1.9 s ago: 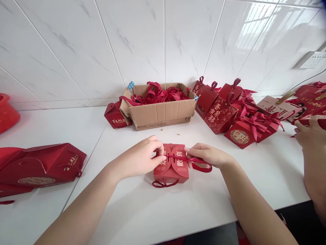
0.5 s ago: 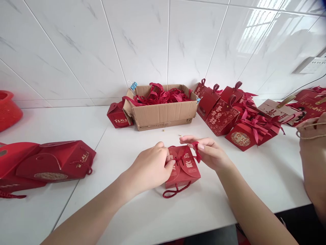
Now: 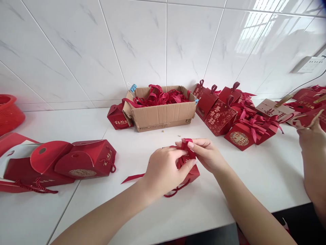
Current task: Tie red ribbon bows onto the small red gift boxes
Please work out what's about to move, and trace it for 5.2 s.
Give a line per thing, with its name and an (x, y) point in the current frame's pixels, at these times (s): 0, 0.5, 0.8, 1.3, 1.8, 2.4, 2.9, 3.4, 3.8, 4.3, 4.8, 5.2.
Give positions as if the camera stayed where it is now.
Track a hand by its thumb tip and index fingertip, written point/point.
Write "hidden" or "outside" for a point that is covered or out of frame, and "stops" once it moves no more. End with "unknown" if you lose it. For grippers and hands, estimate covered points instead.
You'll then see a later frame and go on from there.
small red gift box with cord handle: (183, 170) (183, 165) (181, 162) (180, 163) (180, 163) (179, 163) (177, 164) (180, 163) stops
red satin ribbon: (186, 148) (186, 146) (187, 147) (184, 150) (183, 147) (182, 147) (184, 153) (179, 148) (185, 153) (185, 152) (182, 146) (182, 144)
left hand: (195, 159)/(191, 161) (182, 155)/(176, 176) (195, 201)/(179, 213) (189, 138)/(191, 141) (188, 136)/(189, 138) (186, 140)/(182, 136) (173, 153)/(172, 158) (171, 149)/(171, 145) (184, 141)/(197, 135) (188, 142)/(180, 138) (182, 150)/(179, 149) (182, 148)/(181, 151)
right hand: (187, 144)/(180, 145) (190, 137)/(184, 137) (187, 142)/(184, 137) (182, 147)/(180, 143) (183, 147)/(189, 140) (185, 149)/(185, 151) (185, 155)/(185, 158) (182, 149)/(177, 151) (182, 155)/(177, 159) (180, 151)/(179, 160) (182, 150)/(182, 143) (183, 149)/(182, 149)

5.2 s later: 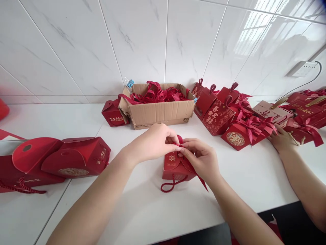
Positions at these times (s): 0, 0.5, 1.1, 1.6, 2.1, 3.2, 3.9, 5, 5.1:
small red gift box with cord handle: (178, 165) (180, 161) (182, 160) (179, 159) (179, 159) (180, 159) (177, 165) (170, 179) (169, 179)
red satin ribbon: (180, 144) (184, 144) (184, 142) (184, 142) (185, 143) (186, 143) (179, 153) (171, 170) (170, 171)
left hand: (180, 148)/(179, 151) (184, 142)/(184, 147) (184, 147)/(177, 148) (179, 145)/(173, 148) (181, 145)/(177, 152) (179, 145)/(178, 151) (173, 153)/(172, 156) (162, 170)/(169, 172) (163, 170)/(167, 173)
right hand: (181, 149)/(180, 148) (185, 143)/(183, 149) (188, 140)/(186, 147) (187, 140)/(185, 152) (187, 141)/(183, 143) (189, 140)/(188, 149) (188, 144)/(186, 152) (176, 172)/(172, 162) (175, 172)/(172, 167)

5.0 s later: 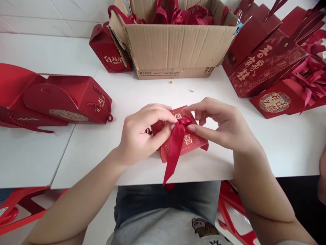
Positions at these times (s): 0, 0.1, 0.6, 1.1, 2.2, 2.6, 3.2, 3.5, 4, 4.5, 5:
small red gift box with cord handle: (179, 135) (178, 135) (178, 134) (178, 132) (173, 114) (174, 113) (171, 114) (172, 114) (170, 114) stops
red satin ribbon: (181, 125) (180, 126) (179, 124) (177, 125) (171, 106) (173, 105) (173, 106) (174, 107) (172, 108) (170, 110) (171, 111)
left hand: (170, 124)/(179, 127) (170, 124)/(177, 127) (168, 122)/(179, 125) (165, 123)/(174, 124) (158, 99)/(162, 98) (155, 101)/(166, 104) (156, 101)/(169, 105) (155, 102)/(169, 106) stops
right hand: (189, 127)/(184, 116) (187, 128)/(183, 122) (195, 127)/(192, 125) (201, 120)/(179, 127) (199, 103)/(176, 101) (197, 107)/(203, 80) (196, 131)/(193, 131) (197, 139)/(193, 139) (181, 105)/(167, 102) (180, 108)/(169, 105) (186, 117)/(175, 114)

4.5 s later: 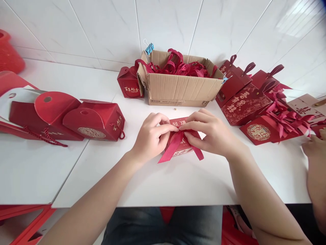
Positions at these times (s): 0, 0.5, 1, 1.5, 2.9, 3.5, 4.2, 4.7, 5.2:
red satin ribbon: (180, 133) (181, 134) (180, 135) (180, 134) (188, 133) stops
left hand: (169, 127)/(178, 132) (169, 127)/(177, 130) (169, 125)/(175, 125) (170, 125)/(175, 124) (183, 131)/(185, 129) (183, 133)/(185, 132) (184, 133)/(185, 133) (184, 134)/(184, 134) (183, 132)/(185, 132)
right hand: (188, 133)/(179, 130) (192, 140)/(183, 137) (185, 150)/(183, 138) (182, 154)/(182, 140) (207, 135)/(199, 130) (199, 130)/(197, 132) (203, 127)/(202, 130) (203, 126)/(203, 129) (207, 122)/(200, 125)

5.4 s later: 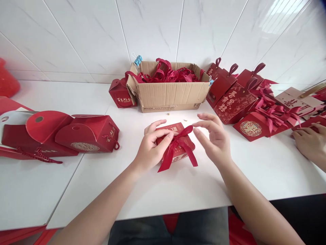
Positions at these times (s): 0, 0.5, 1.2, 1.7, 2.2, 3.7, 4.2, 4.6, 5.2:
small red gift box with cord handle: (175, 142) (174, 142) (173, 143) (173, 143) (173, 143) (180, 148) (179, 147) (177, 148) (176, 147)
red satin ribbon: (176, 139) (176, 139) (170, 138) (169, 138) (169, 138) (181, 143) (181, 143) (178, 143) (172, 143)
left hand: (172, 134)/(177, 135) (163, 133)/(167, 126) (166, 135)/(166, 136) (160, 134)/(164, 133) (158, 131)/(163, 131) (179, 144)/(179, 146) (181, 143)/(180, 145) (160, 139)/(161, 137) (166, 134)/(163, 138)
right hand: (196, 130)/(193, 127) (197, 129)/(190, 122) (174, 137)/(172, 136) (174, 139)/(174, 138) (175, 139)/(175, 140) (195, 125)/(195, 131) (192, 124)/(192, 130) (195, 130)/(193, 131) (178, 143)/(178, 146)

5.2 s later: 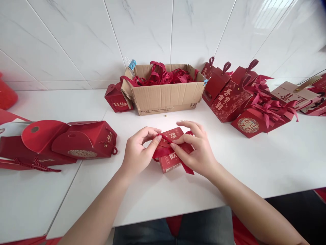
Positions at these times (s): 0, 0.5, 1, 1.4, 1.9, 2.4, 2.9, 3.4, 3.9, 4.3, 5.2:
small red gift box with cord handle: (172, 149) (172, 151) (173, 151) (173, 151) (168, 144) (169, 145) (169, 145) (168, 145) stops
red satin ribbon: (169, 145) (168, 147) (175, 147) (176, 145) (172, 136) (173, 138) (173, 138) (171, 137) (169, 137) stops
left hand: (161, 136)/(159, 141) (158, 134)/(155, 139) (151, 134)/(151, 127) (169, 145)/(176, 139) (169, 134)/(169, 131) (170, 138)/(169, 137) (169, 138)/(169, 138) (166, 134)/(165, 128) (161, 135)/(160, 139) (160, 135)/(163, 139) (151, 132)/(151, 139)
right hand: (174, 145)/(175, 148) (174, 147)/(176, 152) (200, 133)/(196, 137) (196, 178)/(204, 176) (180, 144)/(179, 159) (184, 145)/(187, 160) (194, 146)/(198, 159) (198, 136)/(198, 147) (184, 133)/(183, 115) (184, 126)/(178, 112) (192, 136)/(192, 137)

